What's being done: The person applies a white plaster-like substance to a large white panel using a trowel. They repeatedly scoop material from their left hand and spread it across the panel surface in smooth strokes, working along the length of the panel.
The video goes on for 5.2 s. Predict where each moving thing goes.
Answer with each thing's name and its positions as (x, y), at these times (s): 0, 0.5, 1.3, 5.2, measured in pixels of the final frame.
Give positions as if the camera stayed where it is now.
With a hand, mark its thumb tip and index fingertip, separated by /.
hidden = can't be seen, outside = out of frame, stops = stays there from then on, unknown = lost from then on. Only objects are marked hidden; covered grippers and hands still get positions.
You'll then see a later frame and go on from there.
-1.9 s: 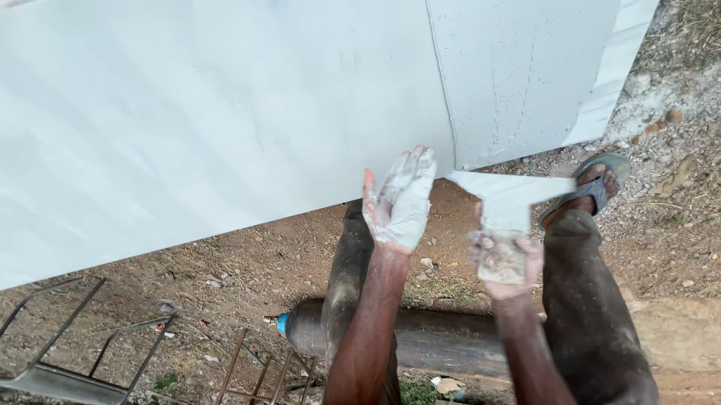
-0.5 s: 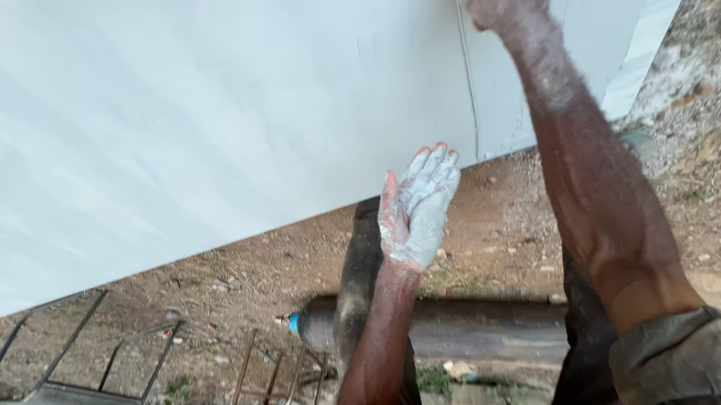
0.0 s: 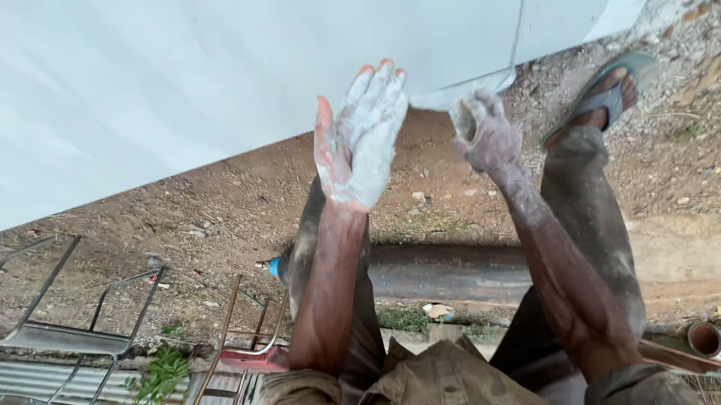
wide plaster-covered trowel: (464, 101) (702, 144) outside hidden
left hand: (318, 101)/(372, 72) (491, 74)/(567, 58) outside (503, 64)/(522, 44)
right hand: (453, 137)/(471, 92) outside/(648, 171) outside unknown

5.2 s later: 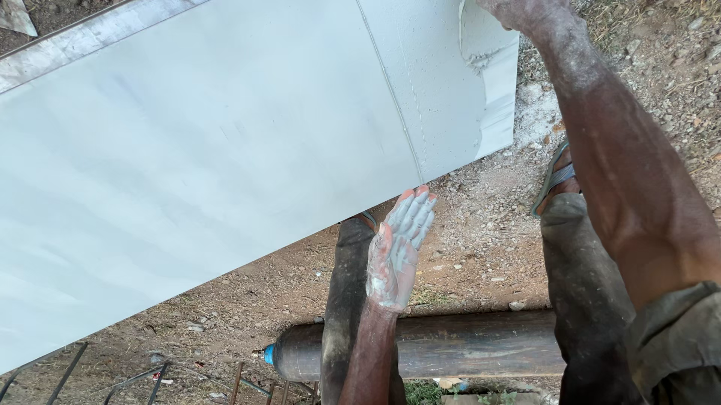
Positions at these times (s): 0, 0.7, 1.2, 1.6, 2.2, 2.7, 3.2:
wide plaster-covered trowel: hidden (497, 61) (492, 99) (488, 126) (484, 152) (497, 174) (437, 266)
left hand: (383, 223)/(409, 191) (382, 225)/(409, 191) (385, 224)/(410, 189) (372, 229)/(401, 192) (391, 254)/(411, 213) (391, 241)/(410, 215) (378, 217)/(426, 192)

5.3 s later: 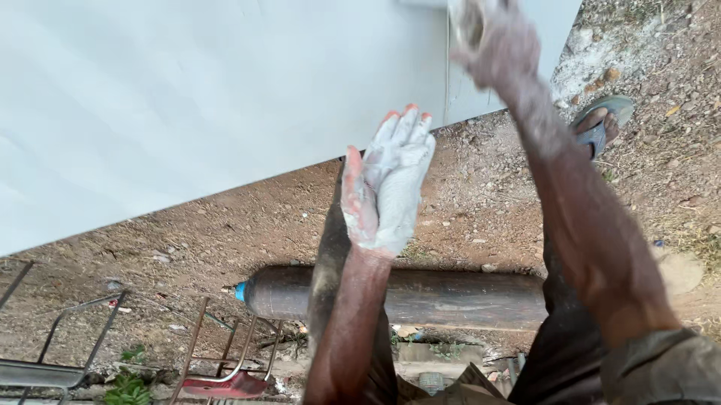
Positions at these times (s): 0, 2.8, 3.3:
left hand: (346, 146)/(396, 114) (361, 136)/(416, 105) (407, 137)/(454, 121)

